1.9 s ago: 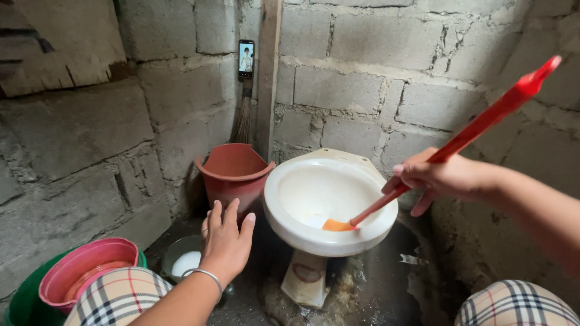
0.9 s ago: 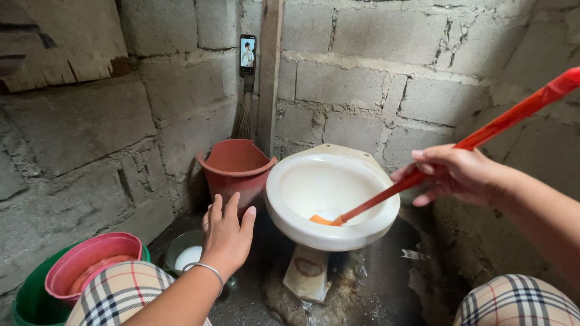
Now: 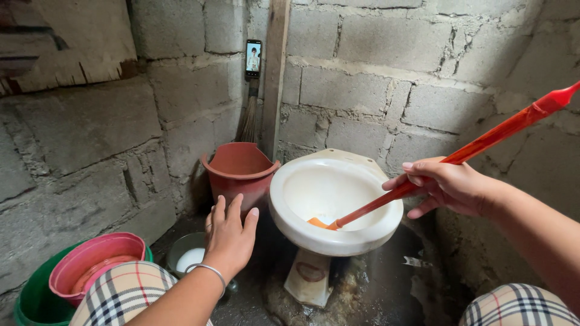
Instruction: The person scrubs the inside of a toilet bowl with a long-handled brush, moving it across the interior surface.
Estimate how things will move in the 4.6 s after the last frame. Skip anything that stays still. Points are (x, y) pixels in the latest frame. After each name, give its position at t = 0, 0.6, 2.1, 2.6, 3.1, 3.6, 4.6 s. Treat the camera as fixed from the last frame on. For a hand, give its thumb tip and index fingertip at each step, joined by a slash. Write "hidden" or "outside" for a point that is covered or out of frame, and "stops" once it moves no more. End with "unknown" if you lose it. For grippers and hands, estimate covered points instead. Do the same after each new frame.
right hand: (407, 162)/(425, 183) (405, 165)/(418, 187) (405, 168)/(410, 191) (408, 170)/(421, 189) (420, 149)/(427, 172) (406, 162)/(413, 183) (413, 156)/(418, 178)

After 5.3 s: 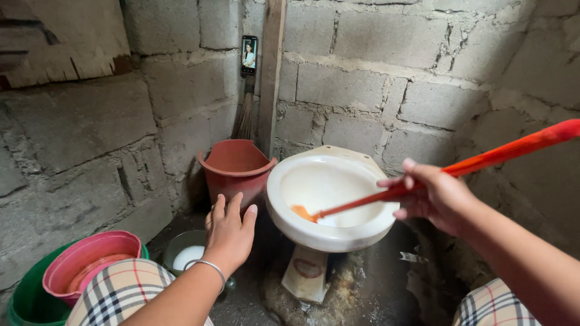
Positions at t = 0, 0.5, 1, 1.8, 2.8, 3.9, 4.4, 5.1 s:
red long-handled toilet brush: (449, 171) (434, 174) (431, 181) (437, 169) (439, 170) (434, 183) (435, 183) (440, 165)
right hand: (410, 160)/(413, 183) (385, 171)/(396, 195) (387, 176)/(400, 202) (388, 169)/(397, 193) (388, 170)/(387, 190) (391, 178)/(402, 202) (392, 179)/(403, 202) (396, 162)/(406, 187)

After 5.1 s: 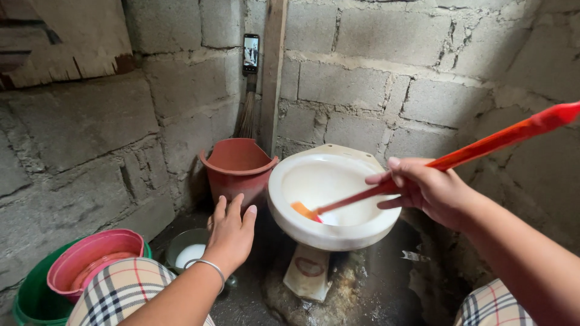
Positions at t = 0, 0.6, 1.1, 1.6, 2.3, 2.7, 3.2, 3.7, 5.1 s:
red long-handled toilet brush: (440, 164) (442, 161) (444, 159) (441, 171) (442, 169) (439, 172) (435, 181) (434, 190) (440, 164)
right hand: (396, 160)/(405, 185) (394, 160)/(406, 184) (399, 157)/(410, 181) (398, 166)/(409, 191) (396, 166)/(408, 189) (395, 167)/(405, 191) (389, 178)/(398, 202) (389, 183)/(398, 208) (390, 162)/(399, 188)

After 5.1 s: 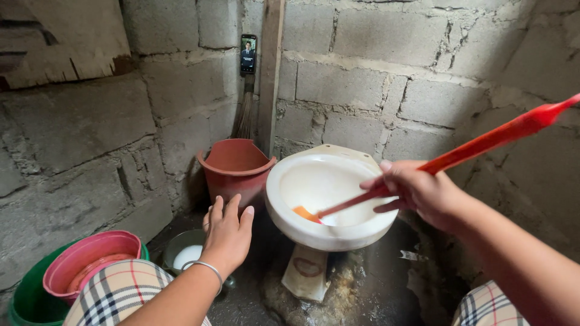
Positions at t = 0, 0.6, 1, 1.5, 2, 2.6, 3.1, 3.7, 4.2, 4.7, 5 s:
red long-handled toilet brush: (437, 165) (437, 160) (428, 188) (432, 179) (436, 156) (443, 160) (451, 148) (433, 149) (413, 178) (395, 185) (388, 205)
right hand: (387, 163)/(397, 189) (388, 160)/(398, 185) (382, 181)/(373, 198) (384, 175)/(387, 202) (387, 159)/(385, 180) (393, 158)/(398, 181) (404, 146)/(414, 173) (392, 145)/(394, 166) (371, 169)/(367, 187) (357, 174)/(351, 192) (354, 188)/(349, 206)

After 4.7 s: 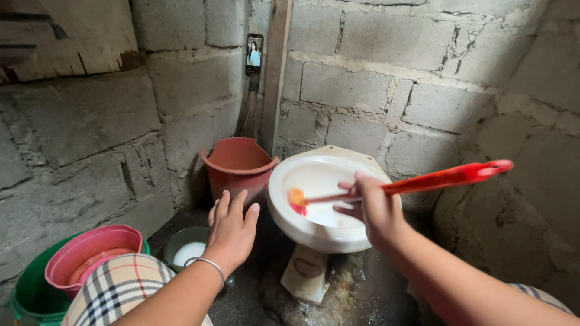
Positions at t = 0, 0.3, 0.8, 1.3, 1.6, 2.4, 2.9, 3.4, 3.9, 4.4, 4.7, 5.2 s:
red long-handled toilet brush: (399, 187) (391, 207) (413, 197) (417, 201) (435, 166) (431, 193) (436, 192) (430, 194) (445, 185) (420, 184) (404, 179) (395, 179)
left hand: (254, 209)/(243, 192) (254, 209)/(242, 191) (257, 211)/(240, 185) (269, 213)/(257, 178) (272, 215)/(261, 177) (271, 213)/(259, 176) (269, 211)/(254, 173) (268, 211)/(253, 174) (267, 211)/(251, 174) (266, 211)/(252, 174) (263, 210)/(250, 174) (263, 210)/(248, 178)
right hand: (361, 175)/(354, 193) (357, 189)/(352, 207) (378, 186)/(378, 204) (378, 191)/(382, 216) (389, 162)/(393, 185) (390, 185)/(395, 206) (392, 185)/(400, 208) (387, 186)/(393, 206) (396, 179)/(402, 201) (375, 173)/(370, 193) (370, 170)/(366, 184) (367, 168)/(360, 179)

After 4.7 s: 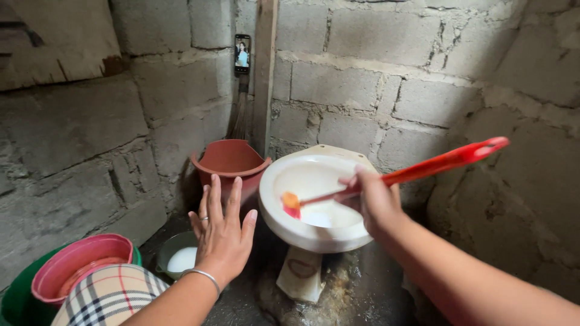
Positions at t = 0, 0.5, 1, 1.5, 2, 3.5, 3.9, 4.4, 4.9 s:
red long-handled toilet brush: (393, 177) (385, 177) (393, 176) (376, 162) (410, 164) (442, 194) (445, 188) (441, 189) (416, 186)
right hand: (360, 169)/(356, 183) (357, 167)/(351, 178) (361, 165)/(354, 176) (347, 168)/(341, 169) (380, 172)/(377, 168) (405, 189)/(400, 187) (407, 186)/(402, 187) (403, 187)/(399, 187) (389, 187)/(385, 183)

